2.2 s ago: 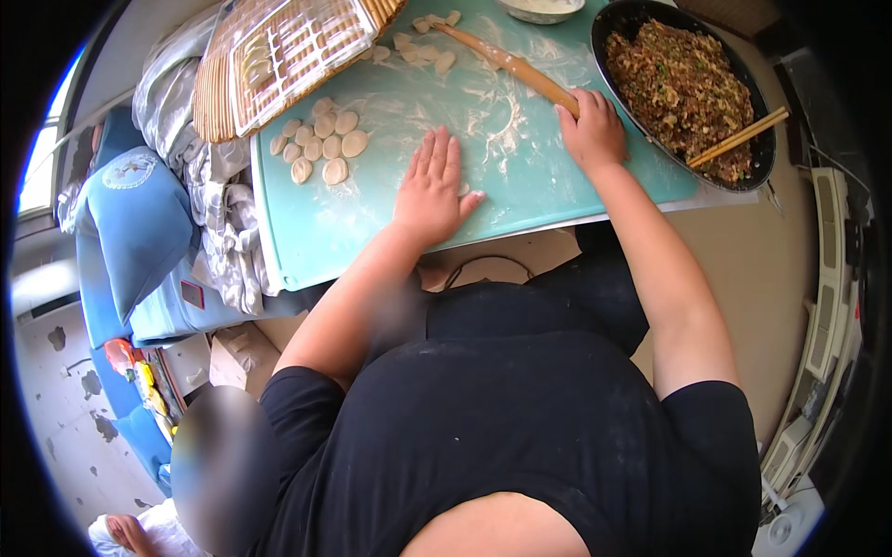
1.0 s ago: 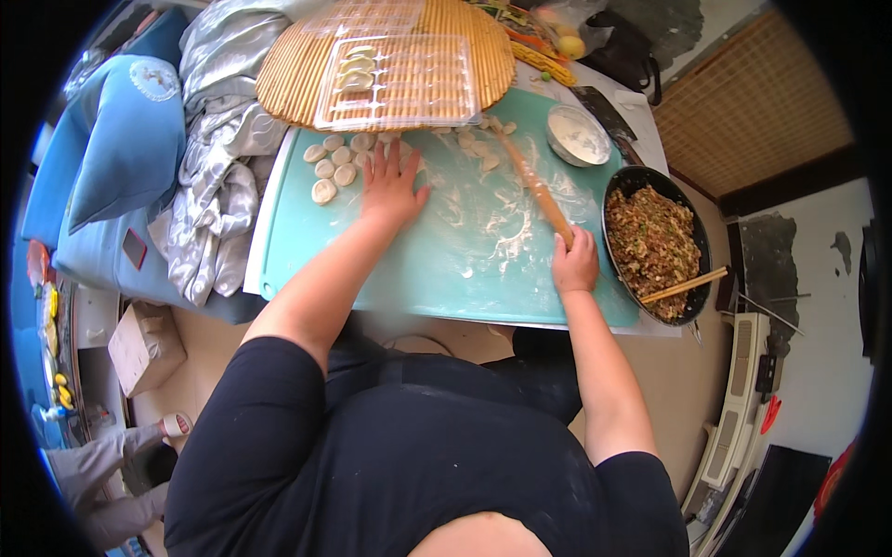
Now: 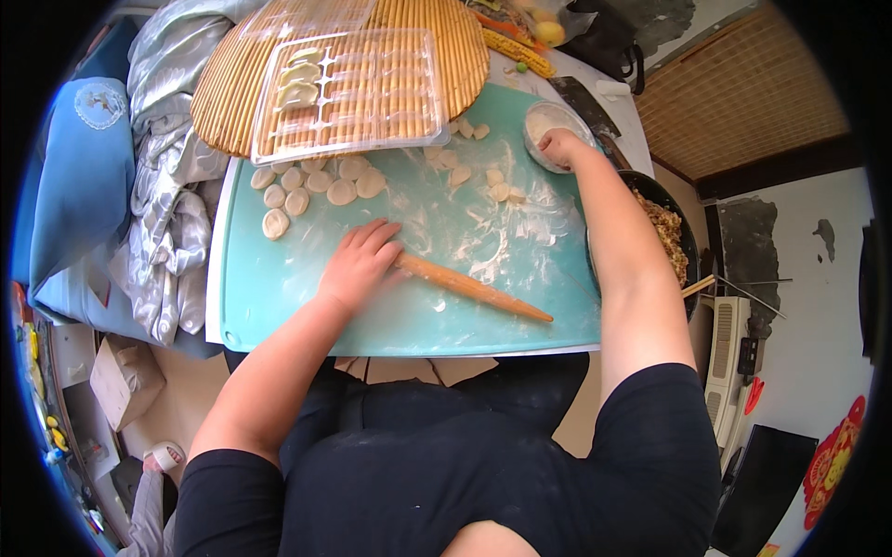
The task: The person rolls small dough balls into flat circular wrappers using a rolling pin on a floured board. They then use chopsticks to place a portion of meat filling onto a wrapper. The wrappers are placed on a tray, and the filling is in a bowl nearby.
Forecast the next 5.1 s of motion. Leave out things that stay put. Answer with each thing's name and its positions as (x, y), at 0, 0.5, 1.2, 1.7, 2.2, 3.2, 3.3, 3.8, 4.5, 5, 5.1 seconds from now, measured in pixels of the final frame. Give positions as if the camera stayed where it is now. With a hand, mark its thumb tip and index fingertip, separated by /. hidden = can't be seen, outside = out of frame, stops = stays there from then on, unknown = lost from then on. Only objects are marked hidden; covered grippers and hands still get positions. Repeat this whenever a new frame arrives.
wooden rolling pin: (467, 287) (469, 283) (462, 277) (464, 281) (450, 256) (424, 296) (424, 296) (434, 295) (438, 295) (432, 294) (430, 295)
round dough piece: (371, 182) (371, 182) (371, 182) (371, 182) (371, 182) (384, 251) (382, 262) (386, 266) (398, 264) hidden hidden
left hand: (399, 273)/(395, 250) (403, 270)/(397, 248) (404, 267)/(402, 244) (400, 269)/(399, 245) (397, 245)/(384, 222) (388, 253)/(384, 238) (378, 245)/(370, 232) (376, 274)/(390, 246) (396, 273)/(398, 237) (406, 260)/(408, 227) (425, 238)/(429, 203)
right hand: (541, 152)/(541, 154) (473, 130)/(469, 123) (478, 173)/(500, 148) (426, 154)/(422, 137) (505, 279)/(514, 256) (476, 304)/(505, 294) stops

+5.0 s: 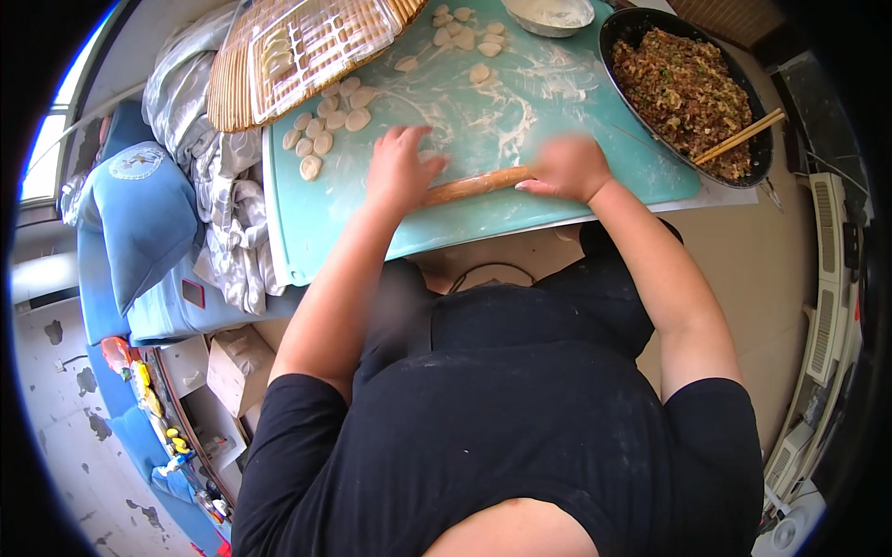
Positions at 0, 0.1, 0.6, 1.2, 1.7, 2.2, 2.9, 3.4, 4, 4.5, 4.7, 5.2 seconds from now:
wooden rolling pin: (477, 185) (474, 187) (474, 195) (451, 197) (445, 198) (428, 168) (431, 177) (444, 204) (433, 180) (434, 181) (452, 222) (459, 217)
left hand: (436, 159)/(428, 129) (447, 132)/(439, 100) (443, 126)/(436, 95) (396, 175)/(386, 156) (401, 202)/(390, 169) (382, 167)/(360, 138) (376, 177)/(352, 151) (401, 212)/(374, 179) unknown
right hand: (522, 187)/(552, 167) (522, 188)/(552, 168) (524, 194)/(551, 172) (501, 206)/(502, 180) (483, 201)/(474, 164) (465, 151)/(450, 115) (473, 165)/(458, 127) (494, 193)/(477, 152) (474, 164)/(459, 125) (480, 154)/(468, 118) (512, 218)/(496, 190) (522, 208)/(508, 187)

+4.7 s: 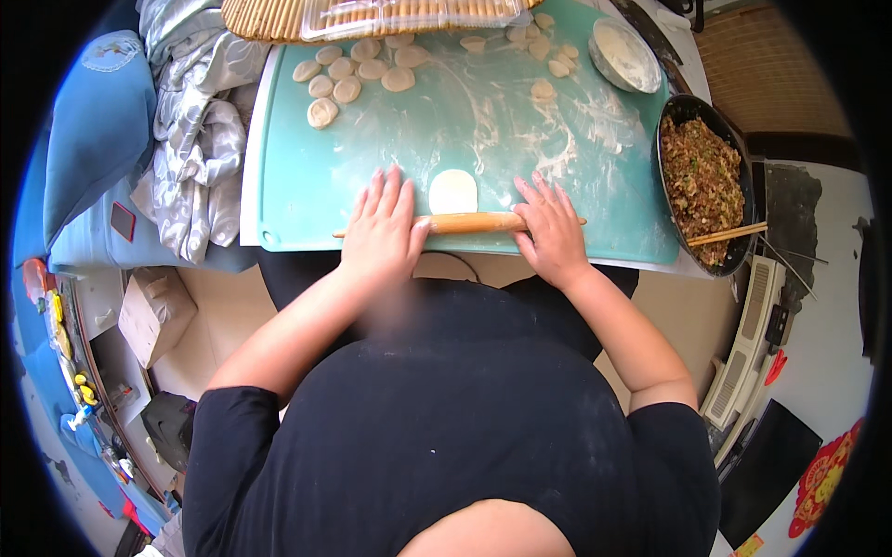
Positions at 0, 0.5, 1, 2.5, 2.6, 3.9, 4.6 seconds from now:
wooden rolling pin: (463, 223) (472, 220) (465, 220) (507, 185) (528, 156) (535, 137) (476, 172)
round dough piece: (453, 192) (453, 192) (453, 192) (311, 166) (307, 165) (268, 159) (268, 159)
round dough piece: hidden hidden hidden hidden hidden (477, 147) (469, 185)
left hand: (421, 226)/(404, 182) (438, 152)/(442, 99) (407, 234)/(392, 186) (300, 160)/(299, 140) (306, 136)/(293, 114) (448, 147)/(461, 132) (417, 148)/(413, 110)
right hand: (519, 236)/(517, 206) (534, 231)/(534, 210) (502, 225)/(499, 183) (570, 205)/(582, 191) (577, 194)/(590, 182) (578, 187)/(591, 176) (503, 184)/(515, 153)

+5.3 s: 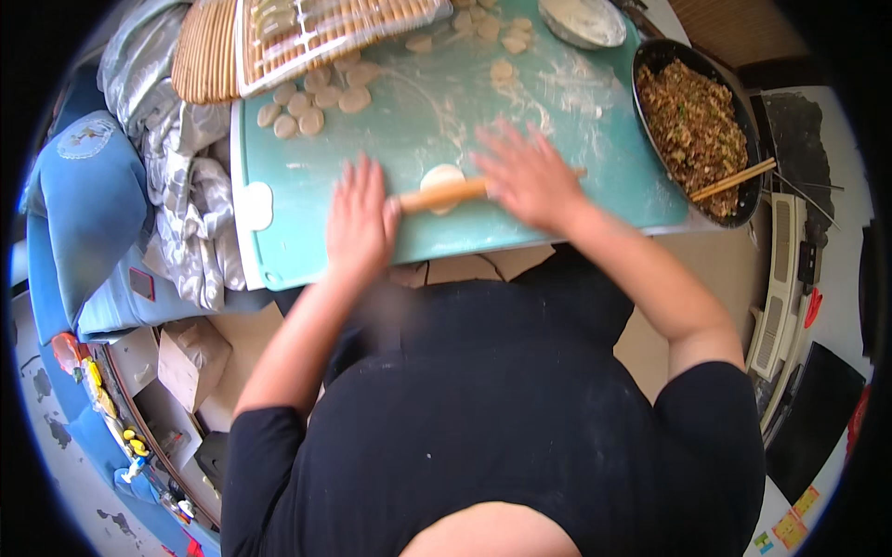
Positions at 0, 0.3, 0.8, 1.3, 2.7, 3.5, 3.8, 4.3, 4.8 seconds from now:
wooden rolling pin: (454, 192) (464, 215) (453, 181) (439, 163) (446, 197) (467, 226) (489, 174) (503, 119) (476, 159)
round dough piece: (443, 188) (443, 188) (443, 188) (443, 188) (443, 188) (442, 193) (278, 193) (268, 193) (268, 193)
round dough piece: (354, 99) (354, 99) (354, 99) (354, 99) (354, 99) (354, 99) (354, 99) (396, 131) (450, 184)
left hand: (388, 204)/(372, 164) (410, 242)/(393, 196) (390, 171)/(364, 133) (378, 158)/(342, 127) (372, 200)/(341, 165) (427, 177)/(420, 168) (272, 185)/(262, 165) (436, 183)/(414, 136) (410, 207)/(416, 166)

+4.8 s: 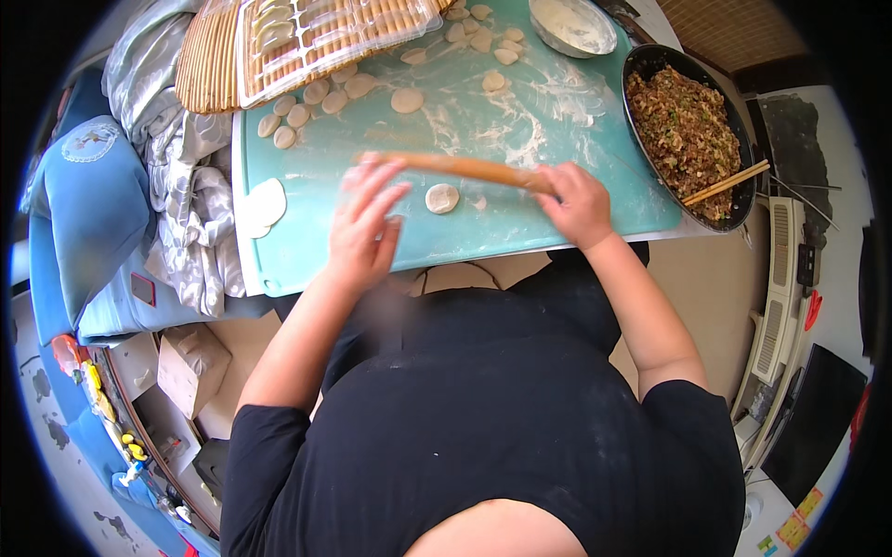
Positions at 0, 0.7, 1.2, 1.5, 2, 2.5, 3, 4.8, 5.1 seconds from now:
wooden rolling pin: (468, 168) (445, 170) (459, 218) (453, 198) (453, 209) (447, 185) (444, 174) (468, 254) (466, 257)
round dough piece: (442, 198) (442, 198) (442, 198) (442, 198) (442, 198) (442, 198) (442, 198) (445, 200) (449, 169)
left hand: (404, 217)/(408, 176) (380, 148)/(352, 115) (403, 216)/(382, 177) (397, 188)/(371, 147) (387, 200)/(363, 165) (383, 159)/(356, 130) (384, 147)/(351, 122) (432, 187)/(423, 175) (440, 175)/(435, 164)
right hand: (538, 199)/(540, 170) (481, 151)/(482, 112) (500, 208)/(490, 169) (499, 192)/(496, 150) (496, 222)/(487, 179) (480, 177)/(470, 136) (494, 155)/(487, 119) (529, 252)/(520, 236) (524, 254)/(515, 238)

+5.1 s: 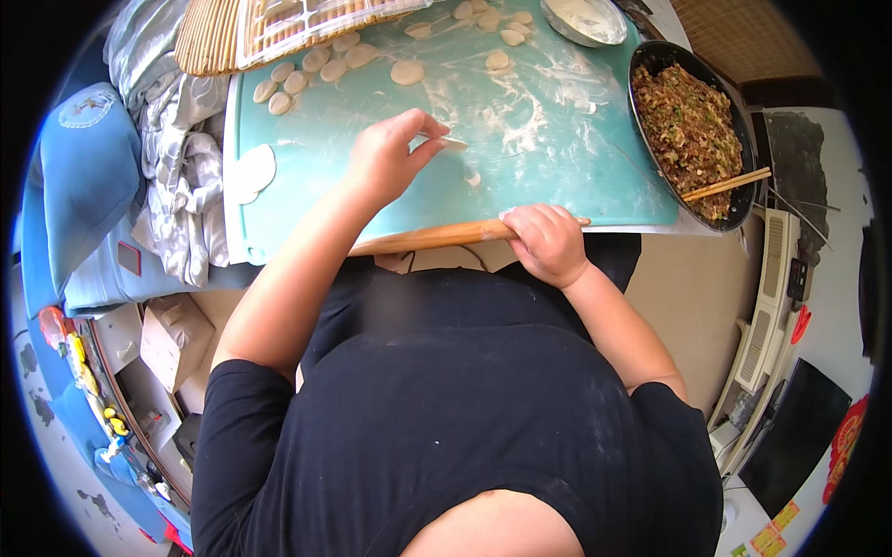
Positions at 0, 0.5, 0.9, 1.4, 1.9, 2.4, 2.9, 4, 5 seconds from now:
wooden rolling pin: (457, 234) (452, 229) (431, 158) (436, 190) (442, 206) (447, 212) (460, 195) (425, 153) (435, 198)
round dough piece: (446, 142) (439, 168) (422, 174) (422, 174) (422, 174) (376, 163) (271, 163) stops
left hand: (436, 148)/(432, 137) (414, 203)/(433, 155) (379, 156)/(360, 118) (375, 180)/(353, 140) (408, 199)/(396, 161) (362, 156)/(358, 147) (403, 105)/(407, 70) (360, 145)/(344, 115) (371, 194)/(345, 155)
right hand: (516, 235)/(508, 218) (508, 228)/(497, 206) (471, 159)/(476, 119) (483, 197)/(479, 155) (494, 215)/(490, 180) (512, 213)/(506, 191) (528, 190)/(533, 175) (460, 143)/(459, 104) (463, 202)/(458, 155)

